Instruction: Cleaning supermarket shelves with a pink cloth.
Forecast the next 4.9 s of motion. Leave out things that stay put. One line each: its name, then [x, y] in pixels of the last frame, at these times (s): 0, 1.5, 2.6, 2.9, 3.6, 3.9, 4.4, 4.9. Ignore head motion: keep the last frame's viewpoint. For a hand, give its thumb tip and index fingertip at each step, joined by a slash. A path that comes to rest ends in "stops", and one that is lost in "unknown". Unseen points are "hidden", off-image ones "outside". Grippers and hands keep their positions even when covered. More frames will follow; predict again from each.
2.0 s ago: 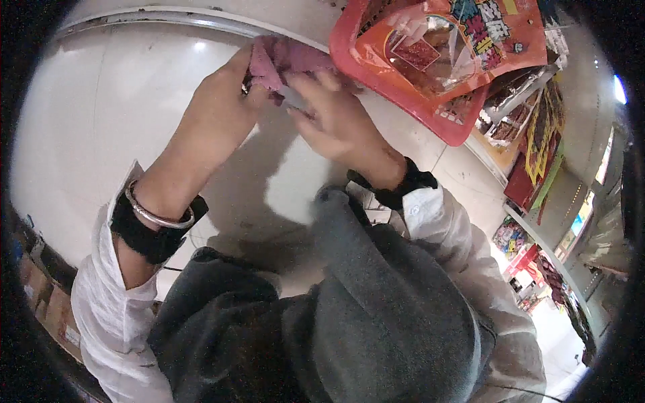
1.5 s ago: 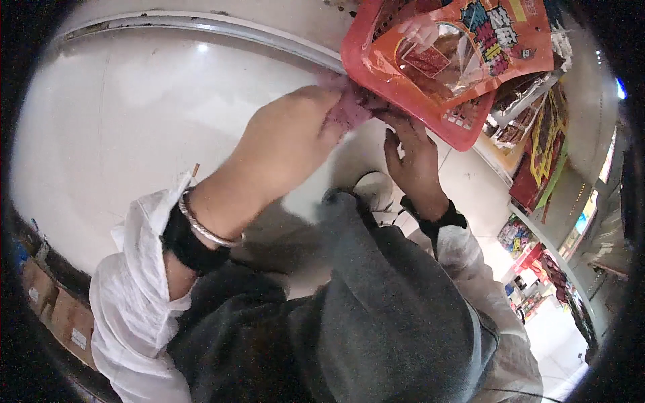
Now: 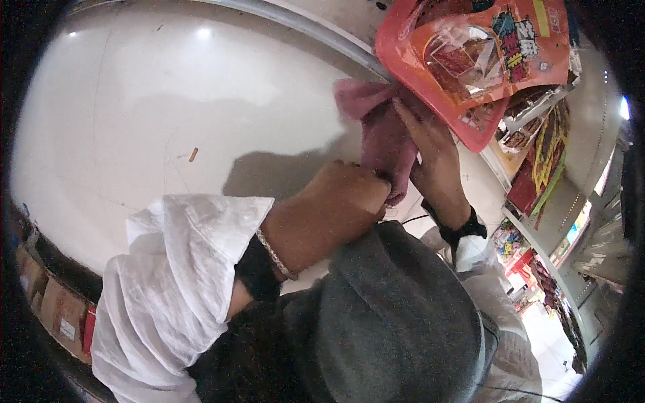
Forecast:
pink cloth: [383, 131] [337, 59] [328, 46] [274, 22] [240, 4] [178, 2] outside outside
left hand: [380, 199]/[373, 193] [322, 99]/[330, 73] [330, 103]/[344, 67] [307, 89]/[307, 41] [263, 40]/[266, 17] [182, 34]/[186, 1] [170, 17]/outside outside
right hand: [409, 144]/[396, 103] [344, 111]/[351, 80] [365, 105]/[353, 79] [315, 101]/[315, 60] [274, 57]/[273, 26] [217, 42]/[202, 9] [192, 53]/[180, 5] [138, 3]/outside

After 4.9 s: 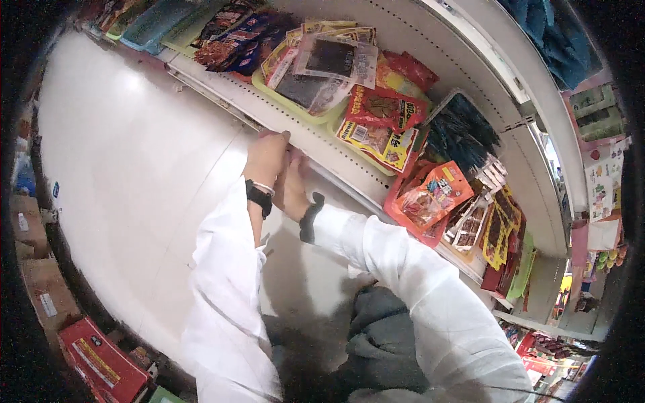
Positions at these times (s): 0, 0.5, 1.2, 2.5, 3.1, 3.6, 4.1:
pink cloth: [288, 153] [277, 145] [280, 144] [273, 130] [281, 133] [268, 125] [248, 109]
left hand: [284, 149]/[284, 142] [290, 151]/[289, 149] [307, 163]/[307, 165] [293, 143]/[291, 126] [318, 151]/[314, 132] [306, 138]/[299, 132] [266, 126]/[265, 112]
right hand: [286, 155]/[275, 145] [299, 186]/[298, 166] [310, 194]/[311, 184] [297, 165]/[295, 138] [324, 163]/[323, 154] [293, 168]/[293, 148] [276, 146]/[272, 112]

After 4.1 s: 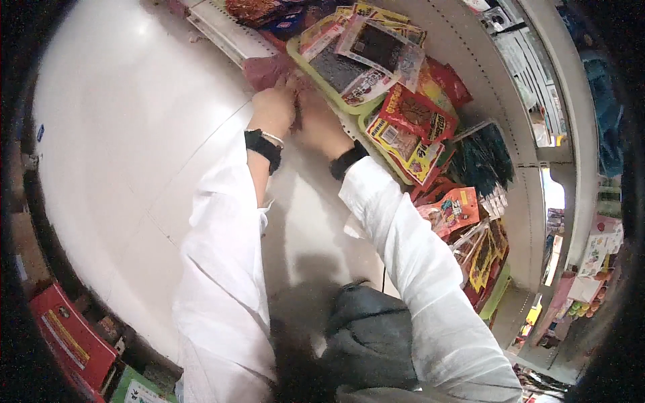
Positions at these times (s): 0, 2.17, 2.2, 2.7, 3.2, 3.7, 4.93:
pink cloth: [270, 75] [267, 79] [269, 79] [269, 77] [272, 77] [278, 89] [297, 92]
left hand: [286, 98]/[288, 81] [314, 102]/[307, 74] [314, 102]/[308, 74] [314, 93]/[301, 73] [298, 100]/[296, 92] [308, 107]/[300, 108] [324, 116]/[323, 111]
right hand: [291, 122]/[296, 84] [292, 126]/[297, 105] [293, 128]/[298, 105] [295, 137]/[308, 100] [311, 128]/[308, 94] [317, 141]/[322, 132] [326, 139]/[330, 134]

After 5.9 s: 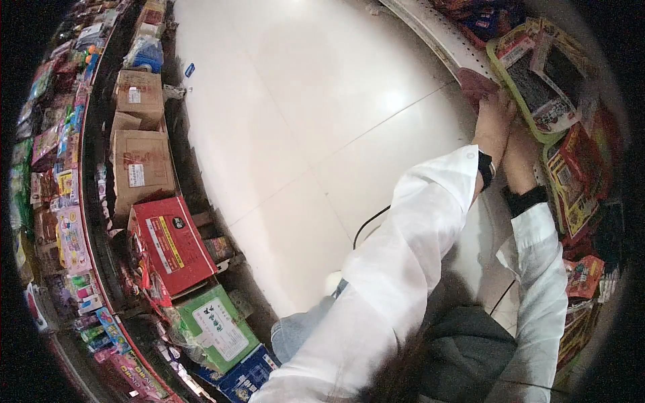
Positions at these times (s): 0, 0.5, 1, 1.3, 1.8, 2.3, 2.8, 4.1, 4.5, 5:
pink cloth: [478, 88] [480, 86] [484, 81] [474, 81] [469, 74] [486, 91] [491, 90] [473, 88] [489, 105] [487, 109]
left hand: [509, 114]/[509, 97] [516, 110]/[517, 96] [518, 115]/[515, 105] [510, 107]/[507, 99] [508, 104]/[505, 99] [518, 116]/[516, 110] [519, 126]/[516, 118] [521, 116]/[514, 116] [524, 128]/[517, 123] [487, 112]/[484, 102]
right hand: [504, 124]/[509, 115] [511, 136]/[515, 130] [519, 129]/[518, 117] [509, 126]/[511, 110] [510, 138]/[513, 126] [515, 144]/[516, 129] [520, 149]/[523, 144] [512, 161]/[517, 153] [521, 167]/[526, 149] [504, 138]/[509, 104]

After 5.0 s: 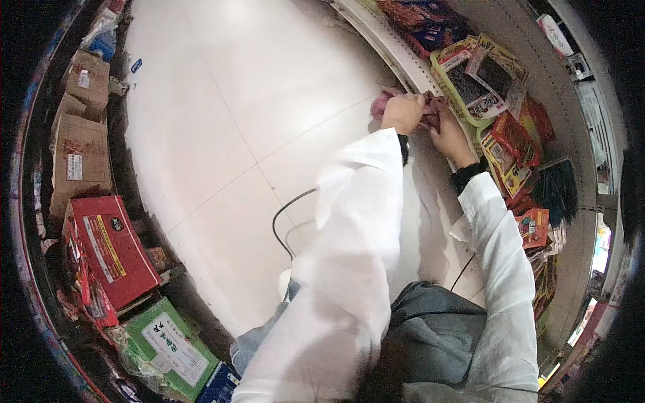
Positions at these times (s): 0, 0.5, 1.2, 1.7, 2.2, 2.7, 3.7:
pink cloth: [411, 106] [423, 117] [345, 43] [353, 63] [391, 103] [346, 49] [327, 38]
left hand: [412, 108]/[409, 100] [419, 105]/[416, 92] [307, 140]/[276, 107] [304, 141]/[275, 106] [309, 142]/[279, 107] [311, 148]/[282, 106] [312, 145]/[283, 102]
right hand: [427, 129]/[432, 101] [428, 139]/[430, 109] [344, 51]/[352, 28] [373, 78]/[376, 47] [398, 116]/[406, 84] [342, 51]/[357, 29] [343, 53]/[353, 19]

